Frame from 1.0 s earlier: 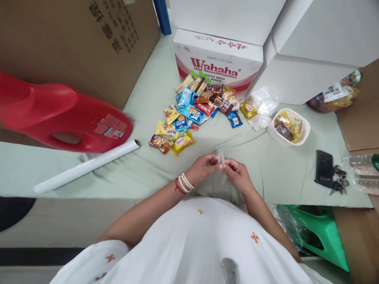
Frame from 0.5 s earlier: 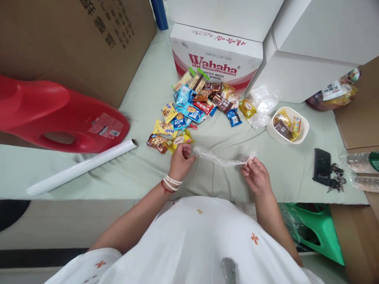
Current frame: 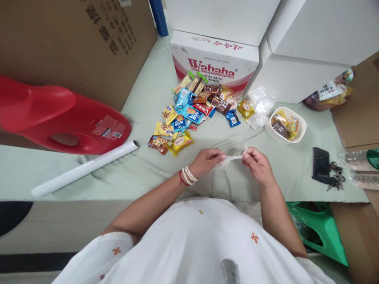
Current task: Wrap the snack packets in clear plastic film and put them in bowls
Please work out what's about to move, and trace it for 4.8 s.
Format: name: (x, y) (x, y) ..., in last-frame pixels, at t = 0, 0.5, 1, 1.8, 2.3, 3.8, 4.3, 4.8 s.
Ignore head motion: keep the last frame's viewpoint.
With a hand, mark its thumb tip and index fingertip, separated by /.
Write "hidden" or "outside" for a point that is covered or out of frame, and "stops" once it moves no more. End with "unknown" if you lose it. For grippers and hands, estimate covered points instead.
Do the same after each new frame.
clear plastic film sheet: (233, 158) (241, 152) (223, 156) (220, 162) (220, 162) (226, 156) (231, 160) (228, 161)
left hand: (228, 157)/(224, 163) (236, 166)/(232, 167) (228, 156)/(224, 159) (218, 156)/(215, 159) (211, 148)/(212, 153) (226, 143)/(223, 151) (233, 158)/(228, 159) (229, 157)/(225, 158)
right hand: (245, 155)/(244, 158) (246, 150)/(245, 153) (228, 157)/(229, 160) (218, 165)/(221, 166) (221, 163)/(223, 168) (232, 167)/(223, 163) (234, 168)/(226, 168) (231, 158)/(231, 160)

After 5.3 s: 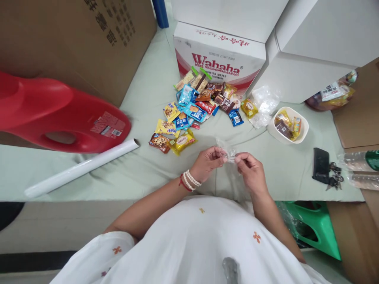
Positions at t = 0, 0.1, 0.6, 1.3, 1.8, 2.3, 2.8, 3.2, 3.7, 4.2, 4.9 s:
clear plastic film sheet: (230, 155) (231, 158) (231, 154) (231, 152) (229, 158) (228, 155) (231, 157) (228, 163) (232, 158) (228, 158) (230, 166)
light blue snack packets: (187, 95) (187, 95) (187, 95) (187, 95) (187, 95) (187, 95) (187, 95) (187, 95) (187, 95) (189, 99) (237, 147)
left hand: (230, 159)/(225, 156) (226, 159)/(221, 157) (201, 140)/(199, 138) (223, 146)/(218, 150) (211, 146)/(207, 153) (204, 149)/(193, 141) (206, 166)/(209, 154) (209, 176)/(212, 159) (208, 174)/(212, 159) (207, 172)/(211, 160) (206, 170)/(211, 161)
right hand: (235, 158)/(235, 161) (243, 158)/(243, 162) (267, 155)/(267, 158) (252, 168)/(253, 169) (251, 148)/(257, 145) (248, 159)/(250, 155) (258, 160)/(262, 158) (200, 124)/(201, 111) (196, 85)/(200, 86) (193, 95)/(191, 94) (239, 149)/(236, 141)

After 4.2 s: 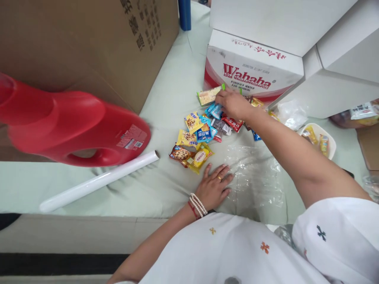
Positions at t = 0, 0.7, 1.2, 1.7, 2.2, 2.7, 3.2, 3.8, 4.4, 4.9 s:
clear plastic film sheet: (255, 177) (256, 186) (252, 185) (246, 186) (248, 186) (242, 168) (242, 172) (257, 178) (254, 177) (250, 173)
light blue snack packets: (214, 110) (267, 167) (253, 183) (245, 171) (248, 173) (248, 173) (243, 173) (250, 175) (251, 176) (250, 173)
left hand: (231, 190)/(234, 177) (230, 188)/(234, 177) (227, 191)/(232, 176) (221, 191)/(227, 174) (220, 204)/(225, 197) (221, 165)/(219, 157) (222, 172)/(231, 171) (244, 174)/(243, 176) (244, 175)/(243, 165) (250, 178)/(243, 172)
right hand: (220, 106)/(216, 105) (270, 171)/(267, 162) (258, 187)/(254, 182) (251, 174)/(245, 161) (273, 210)/(269, 210) (260, 156)/(256, 149) (252, 177)/(242, 174) (252, 189)/(240, 185) (273, 177)/(271, 175) (239, 189)/(244, 172)

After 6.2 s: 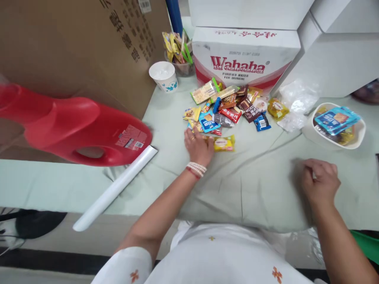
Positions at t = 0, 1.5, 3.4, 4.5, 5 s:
yellow cake packet: (223, 144) (237, 139) stops
white paper cup: (164, 77) (240, 176) hidden hidden hidden
bowl of yellow and green snack packets: (180, 57) (180, 57) (180, 57) (183, 96) (176, 102)
clear plastic film sheet: hidden hidden hidden (301, 119) (305, 134)
left hand: (211, 137)/(196, 126) (226, 192)/(240, 184) (200, 152)/(200, 147) (192, 119)/(190, 111) (228, 176)/(229, 173)
right hand: (305, 168)/(300, 165) (242, 177)/(234, 171) outside/(373, 130) (339, 161)/(331, 157) (310, 141)/(307, 146)

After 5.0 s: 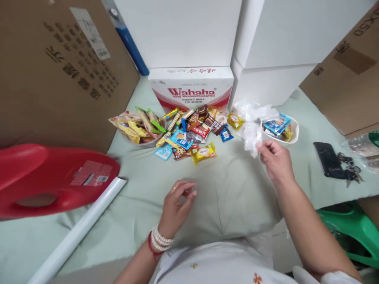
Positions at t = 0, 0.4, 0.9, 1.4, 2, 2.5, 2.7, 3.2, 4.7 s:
clear plastic film sheet: (252, 138) (209, 169) (210, 169) (212, 172) (200, 164) (209, 175) (211, 174) (230, 172) (216, 176)
small wad of plastic film: (253, 147) (234, 168) (222, 173) (244, 156) (246, 165) stops
left hand: (196, 190)/(197, 187) (213, 172)/(209, 172) (207, 172)/(205, 173) (205, 176)/(203, 178) (200, 169)/(197, 172) (192, 166)/(191, 171) (191, 164)/(188, 167) (217, 172)/(218, 181) (205, 191)/(208, 189)
right hand: (255, 143)/(257, 147) (240, 167)/(240, 172) (218, 172)/(220, 167) (229, 165)/(231, 159) (225, 178)/(224, 177) (234, 182)/(237, 185) (238, 193)/(241, 197) (234, 200)/(235, 204) (252, 190)/(251, 197)

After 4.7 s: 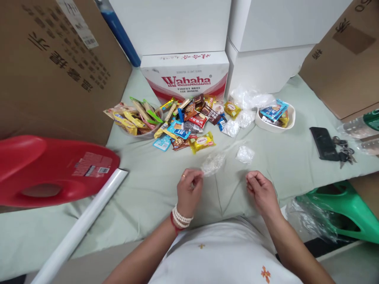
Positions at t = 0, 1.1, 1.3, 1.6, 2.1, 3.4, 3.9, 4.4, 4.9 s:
yellow cake packet: (202, 142) (202, 142) (202, 142) (202, 142) (202, 142) (202, 142) (202, 142) (205, 142) (214, 154)
clear plastic film sheet: (214, 163) (224, 174) (226, 169) (224, 176) (215, 172) (209, 176) (216, 178) (218, 185) (218, 185)
left hand: (205, 176)/(207, 175) (214, 166)/(214, 171) (212, 168)/(214, 172) (211, 172)/(215, 181) (198, 165)/(197, 171) (170, 188)/(168, 188) (194, 197)/(194, 172) (196, 208)/(196, 183) (197, 206)/(193, 177)
right hand: (250, 173)/(249, 180) (243, 179)/(245, 184) (245, 179)/(242, 174) (235, 157)/(235, 163) (228, 158)/(230, 163) (234, 165)/(238, 170) (250, 157)/(254, 164) (209, 145)/(208, 141) (222, 158)/(220, 149)

